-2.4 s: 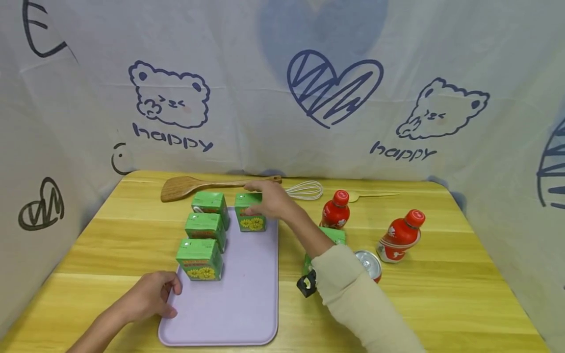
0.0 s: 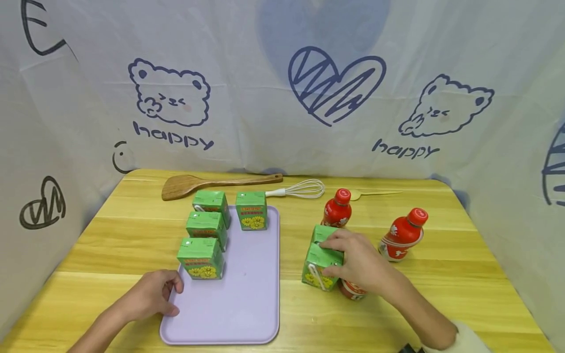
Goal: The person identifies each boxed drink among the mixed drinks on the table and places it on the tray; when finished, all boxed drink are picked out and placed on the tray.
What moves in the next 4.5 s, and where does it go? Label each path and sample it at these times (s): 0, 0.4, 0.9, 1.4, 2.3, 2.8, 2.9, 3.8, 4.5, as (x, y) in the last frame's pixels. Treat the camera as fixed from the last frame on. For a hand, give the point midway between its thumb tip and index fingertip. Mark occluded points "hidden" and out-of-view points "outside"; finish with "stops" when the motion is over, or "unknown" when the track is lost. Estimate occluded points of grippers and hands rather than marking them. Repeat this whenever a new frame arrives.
green drink carton with straw: (321, 267) (322, 267) (322, 268) (313, 263) (268, 243) (249, 238) stops
right hand: (317, 255) (319, 256) (318, 255) (309, 247) (265, 232) (246, 225) (244, 224) (246, 219) (282, 223)

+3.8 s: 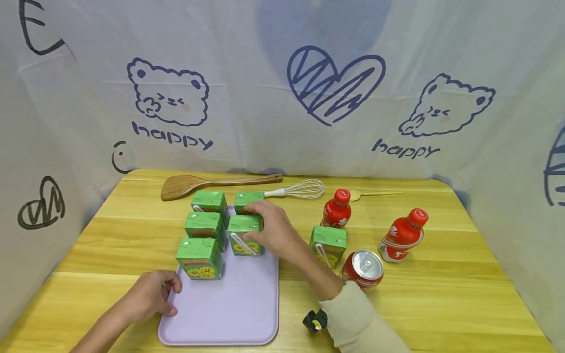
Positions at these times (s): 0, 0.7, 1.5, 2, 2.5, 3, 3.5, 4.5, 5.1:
green drink carton with straw: (328, 246) (328, 246) (329, 248) (329, 248) (326, 246) (309, 250) (281, 259) (244, 263) (243, 265)
right hand: (245, 220) (281, 223) (324, 235) (323, 236) (318, 233) (301, 237) (274, 243) (238, 249) (245, 250)

